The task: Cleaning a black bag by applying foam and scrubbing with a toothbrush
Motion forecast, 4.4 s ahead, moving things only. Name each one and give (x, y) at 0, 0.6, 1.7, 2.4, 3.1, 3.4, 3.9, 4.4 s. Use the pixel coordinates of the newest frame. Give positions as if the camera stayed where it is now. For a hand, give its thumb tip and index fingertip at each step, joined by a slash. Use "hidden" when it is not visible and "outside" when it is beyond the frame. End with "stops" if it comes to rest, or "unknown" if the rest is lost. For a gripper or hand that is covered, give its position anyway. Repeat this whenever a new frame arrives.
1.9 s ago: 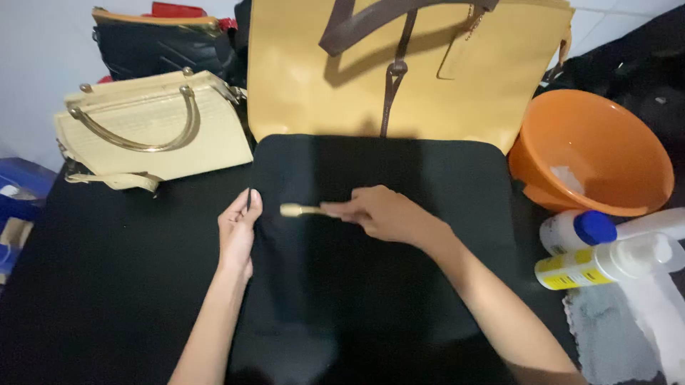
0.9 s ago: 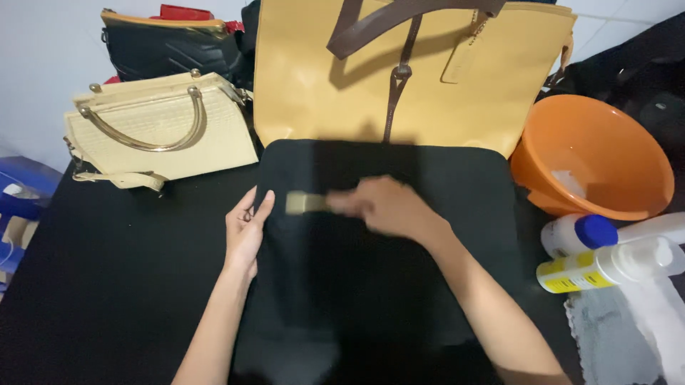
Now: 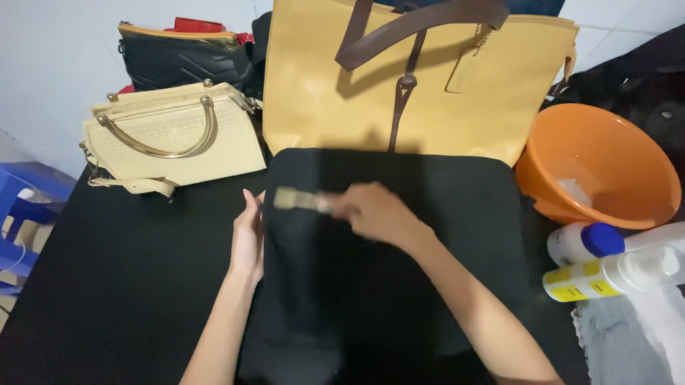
wooden toothbrush: (318, 202) (324, 203) (309, 215) (310, 204) (318, 176) (322, 186) (328, 221) (335, 184)
left hand: (249, 185)/(282, 182) (259, 188)/(276, 184) (254, 187)/(277, 186) (267, 196)/(274, 188) (239, 189)/(280, 181) (241, 190)/(279, 182) (248, 190)/(280, 185) (270, 194)/(278, 183)
right hand: (347, 212)/(334, 213) (360, 218)/(349, 216) (337, 221)/(311, 217) (339, 213)/(318, 203) (337, 188)/(330, 185) (353, 198)/(339, 198) (357, 227)/(349, 227) (365, 199)/(353, 196)

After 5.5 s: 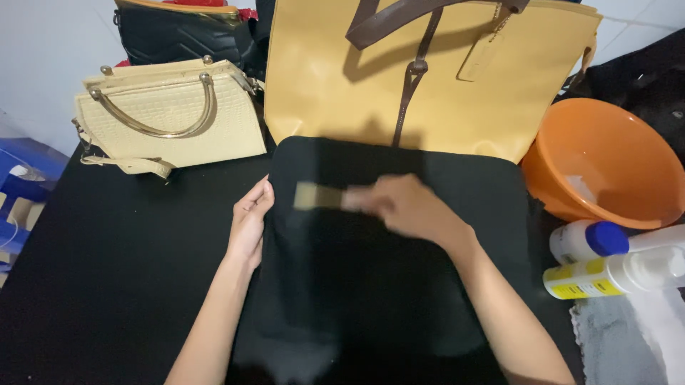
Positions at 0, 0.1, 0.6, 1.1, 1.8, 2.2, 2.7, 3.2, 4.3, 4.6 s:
wooden toothbrush: (340, 199) (351, 166) (334, 214) (337, 199) (350, 161) (330, 220) (334, 190) (334, 168) (346, 161) (334, 216)
black fabric bag: (395, 249) (394, 249) (395, 252) (394, 251) (392, 232) (395, 238) (389, 233) (390, 238) stops
left hand: (268, 184)/(276, 173) (268, 184)/(276, 172) (278, 184)/(288, 178) (273, 181)/(283, 170) (262, 164)/(270, 149) (273, 162)/(280, 150) (266, 163)/(275, 150) stops
right hand: (376, 210)/(364, 208) (381, 193)/(367, 189) (366, 226)/(352, 225) (368, 210)/(357, 210) (374, 174)/(360, 158) (360, 222)/(345, 226) (361, 198)/(341, 187) (370, 177)/(340, 176) (372, 185)/(356, 188) (364, 218)/(340, 217)

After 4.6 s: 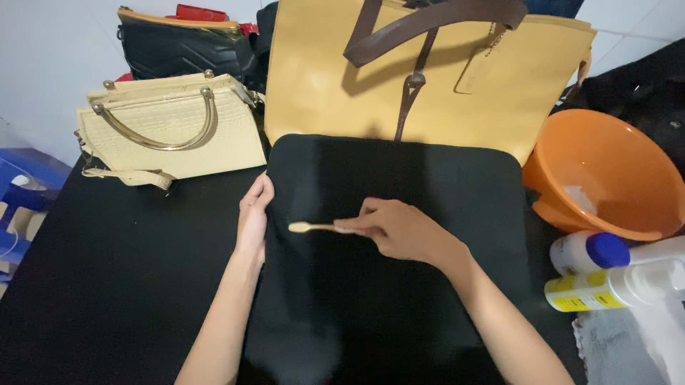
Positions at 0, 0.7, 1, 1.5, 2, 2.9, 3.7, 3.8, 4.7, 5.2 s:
wooden toothbrush: (333, 227) (319, 201) (329, 202) (348, 196) (338, 193) (323, 213) (319, 220) (318, 222) (350, 224) (361, 237)
left hand: (269, 176)/(276, 165) (231, 171)/(279, 157) (242, 167)/(280, 158) (289, 184)/(280, 164) (276, 179)/(272, 161) (268, 175)/(279, 166) stops
right hand: (363, 229)/(339, 228) (352, 215)/(329, 213) (365, 211)/(338, 209) (375, 209)/(352, 198) (371, 207)/(343, 195) (363, 230)/(337, 225) (356, 234)/(322, 221) (353, 236)/(335, 233) (364, 239)/(355, 212) (379, 251)/(370, 222)

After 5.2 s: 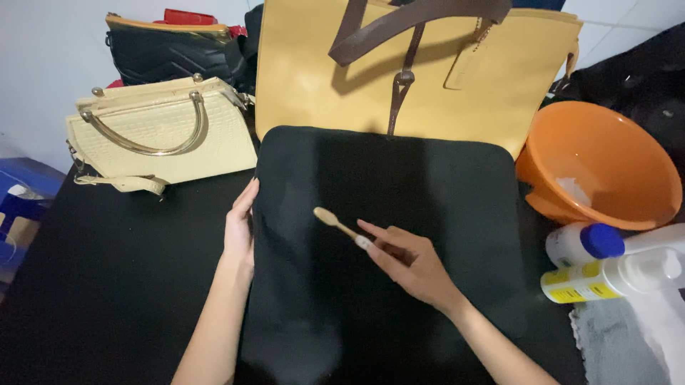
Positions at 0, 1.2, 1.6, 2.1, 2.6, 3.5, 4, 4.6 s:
wooden toothbrush: (355, 236) (329, 181) (326, 229) (329, 189) (325, 199) (333, 183) (345, 177) (325, 221)
right hand: (374, 250)/(364, 221) (363, 198)/(343, 196) (355, 231)/(335, 228) (360, 212)/(345, 210) (363, 210)/(339, 210) (368, 201)/(343, 192) (375, 193)/(358, 187) (351, 229)/(326, 221)

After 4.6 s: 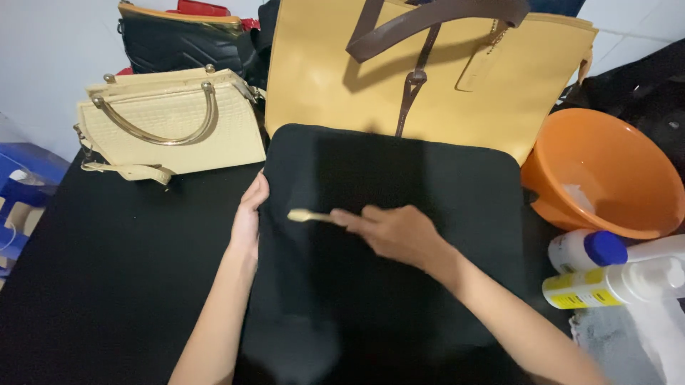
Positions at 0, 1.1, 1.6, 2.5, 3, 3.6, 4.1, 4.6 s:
wooden toothbrush: (332, 218) (332, 217) (354, 176) (358, 165) (345, 217) (354, 194) (350, 195) (327, 220)
left hand: (264, 170)/(276, 158) (267, 171)/(278, 159) (272, 176)/(278, 159) (268, 174)/(274, 158) (268, 175)/(274, 160) (276, 174)/(287, 170) (262, 170)/(277, 163) (272, 173)/(283, 173)
right hand: (358, 228)/(333, 219) (359, 223)/(335, 219) (375, 189)/(368, 184) (376, 181)/(363, 169) (368, 229)/(350, 219) (370, 211)/(354, 198) (372, 213)/(356, 201) (352, 233)/(327, 219)

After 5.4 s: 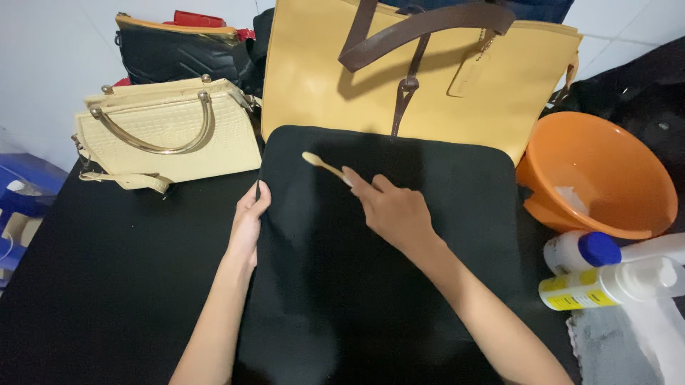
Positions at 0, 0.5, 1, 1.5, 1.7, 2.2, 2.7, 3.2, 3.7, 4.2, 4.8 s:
wooden toothbrush: (341, 175) (347, 155) (341, 166) (321, 235) (322, 235) (330, 211) (348, 185) (330, 205) (320, 214) (325, 197) (321, 204)
right hand: (358, 191)/(359, 190) (365, 175)/(347, 154) (359, 185)/(342, 165) (350, 240)/(322, 235) (350, 237)/(322, 235) (365, 218)/(331, 209) (371, 203)/(361, 201) (355, 212)/(331, 207) (346, 220)/(328, 219) (353, 207)/(328, 199) (347, 214)/(332, 210)

